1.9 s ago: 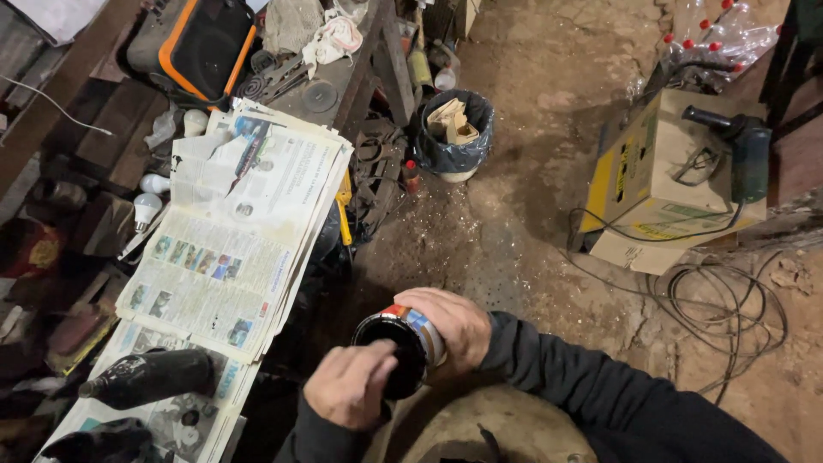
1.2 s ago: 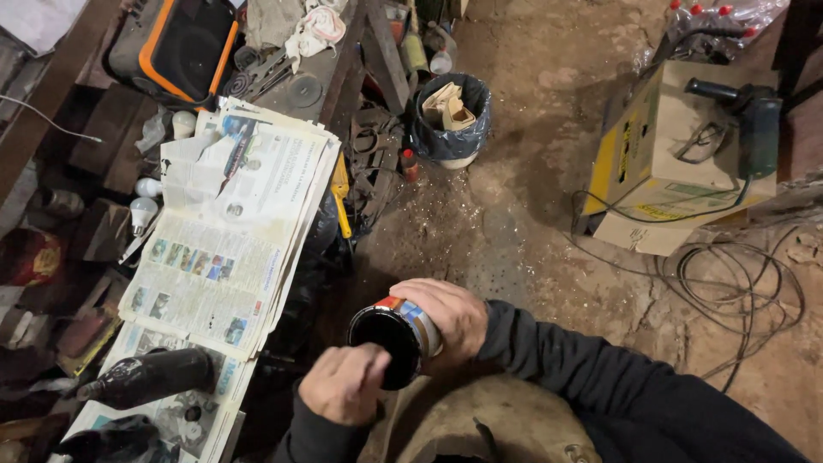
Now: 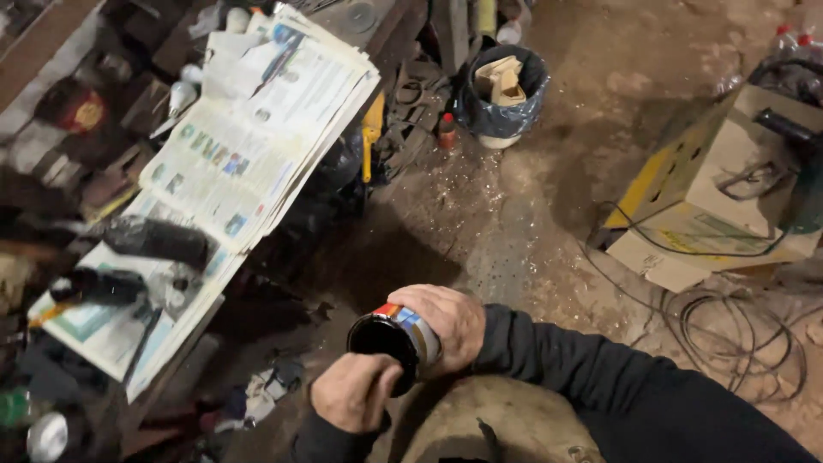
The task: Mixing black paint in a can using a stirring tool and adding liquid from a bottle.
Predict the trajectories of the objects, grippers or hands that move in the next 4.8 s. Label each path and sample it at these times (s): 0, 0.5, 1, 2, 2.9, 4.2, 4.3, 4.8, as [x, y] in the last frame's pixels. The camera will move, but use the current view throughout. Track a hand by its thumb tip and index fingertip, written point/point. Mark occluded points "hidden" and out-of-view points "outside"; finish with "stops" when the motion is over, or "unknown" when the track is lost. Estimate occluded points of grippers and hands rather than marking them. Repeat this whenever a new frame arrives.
open can of black paint: [392, 346] [391, 353] [399, 358] [395, 359] [409, 360] [407, 370] stops
left hand: [386, 359]/[383, 353] [381, 362]/[375, 357] [396, 373]/[391, 365] [396, 382]/[393, 377] [414, 389]/[413, 377] [397, 375]/[393, 368] [406, 383]/[398, 376] [398, 375]/[393, 370]
right hand: [409, 362]/[396, 295] [418, 367]/[390, 302] [426, 373]/[392, 309] [418, 392]/[392, 312] [426, 387]/[413, 312] [425, 389]/[409, 320] stops

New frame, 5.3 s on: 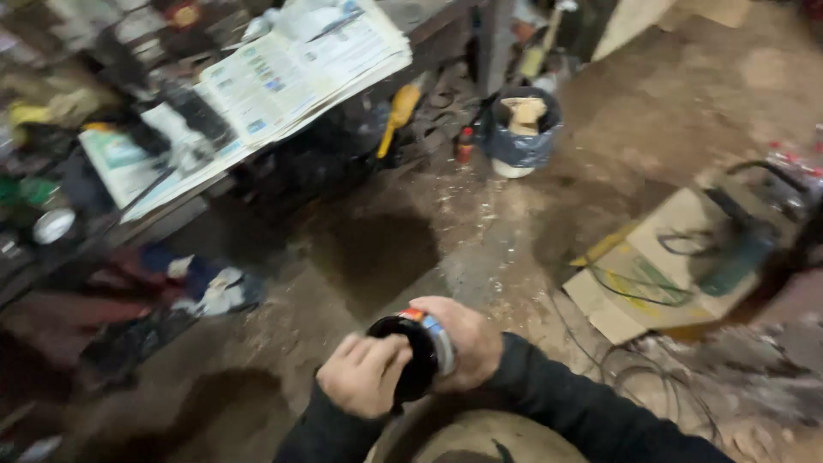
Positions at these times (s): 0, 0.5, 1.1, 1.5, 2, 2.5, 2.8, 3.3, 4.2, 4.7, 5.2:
open can of black paint: [411, 354] [425, 336] [413, 338] [419, 329] [416, 334] [421, 336] [422, 333] [418, 337] [414, 343] stops
left hand: [410, 358]/[410, 354] [433, 361]/[429, 356] [422, 350]/[414, 344] [426, 345]/[419, 348] [419, 357]/[410, 348] [414, 354]/[404, 348] [411, 351]/[401, 345] [409, 348]/[401, 346] [403, 361]/[395, 352] [432, 368]/[424, 367] [413, 363]/[407, 363]
right hand: [426, 379]/[419, 306] [440, 366]/[418, 300] [433, 370]/[400, 299] [438, 363]/[402, 292] [441, 358]/[400, 295] [440, 357]/[399, 296] [444, 353]/[399, 294] [441, 361]/[395, 297] [437, 367]/[400, 297] [447, 367]/[406, 301] [444, 371]/[403, 303]

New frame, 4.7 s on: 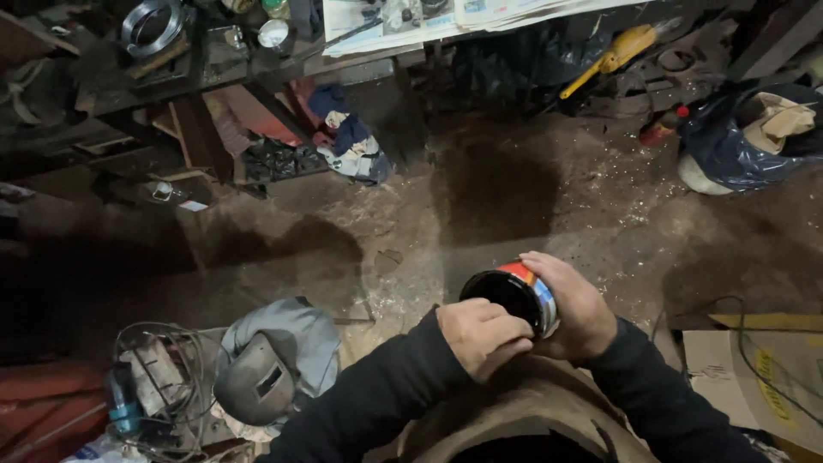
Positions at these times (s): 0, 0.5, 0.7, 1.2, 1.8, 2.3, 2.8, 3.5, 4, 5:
left hand: [519, 336]/[513, 330] [504, 319]/[499, 316] [513, 331]/[515, 320] [511, 342]/[514, 334] [512, 332]/[512, 324] [515, 336]/[511, 328] [502, 319]/[500, 313] [497, 322]/[495, 315] [501, 319]/[499, 312] [509, 312]/[505, 308]
right hand: [520, 337]/[531, 258] [516, 339]/[527, 259] [516, 339]/[529, 258] [510, 342]/[529, 264] [510, 342]/[525, 262] [514, 344]/[527, 262] [510, 328]/[535, 252] [506, 327]/[532, 254] [510, 330]/[532, 253] [511, 331]/[534, 255]

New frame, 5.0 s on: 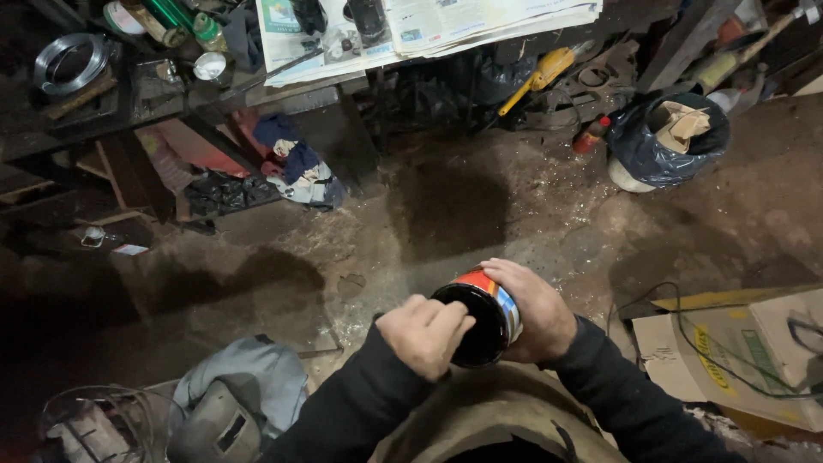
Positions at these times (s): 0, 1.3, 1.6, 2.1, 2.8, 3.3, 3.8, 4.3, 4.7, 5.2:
open can of black paint: [476, 318] [515, 297] [515, 297] [507, 296] [503, 277] [511, 275] [511, 275] [508, 269] [505, 270] [504, 260]
thin paint-coated stirring tool: hidden hidden hidden [507, 293] [493, 273] [497, 256] [506, 248] [504, 250] [506, 255] hidden
left hand: [473, 329]/[469, 326] [491, 312]/[492, 301] [495, 295]/[493, 285] [496, 289]/[492, 282] [478, 268]/[478, 263] [487, 256]/[480, 254] [500, 255]/[495, 253] [495, 249]/[482, 251] [497, 254]/[493, 248] [500, 265]/[495, 258]
right hand: [480, 347]/[490, 270] [495, 319]/[533, 259] [488, 315]/[537, 257] [496, 304]/[530, 250] [501, 316]/[519, 240] [497, 321]/[516, 245] [494, 314]/[516, 241] [495, 309]/[512, 233] [497, 307]/[515, 227] [499, 280]/[518, 212]

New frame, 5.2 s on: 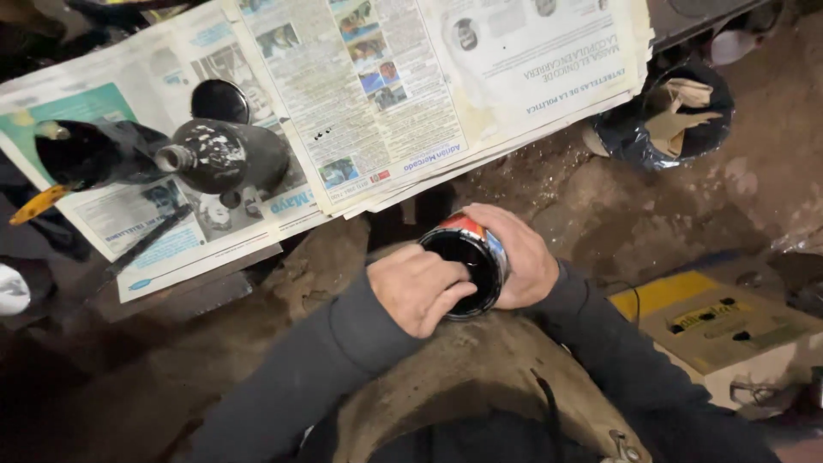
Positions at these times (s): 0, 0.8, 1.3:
open can of black paint: [463, 265] [481, 254] [479, 231]
left hand: [462, 282]/[456, 276] [459, 273]/[455, 261] [480, 302]/[474, 265]
right hand: [460, 283]/[474, 209] [480, 274]/[504, 198] [478, 259]/[499, 185]

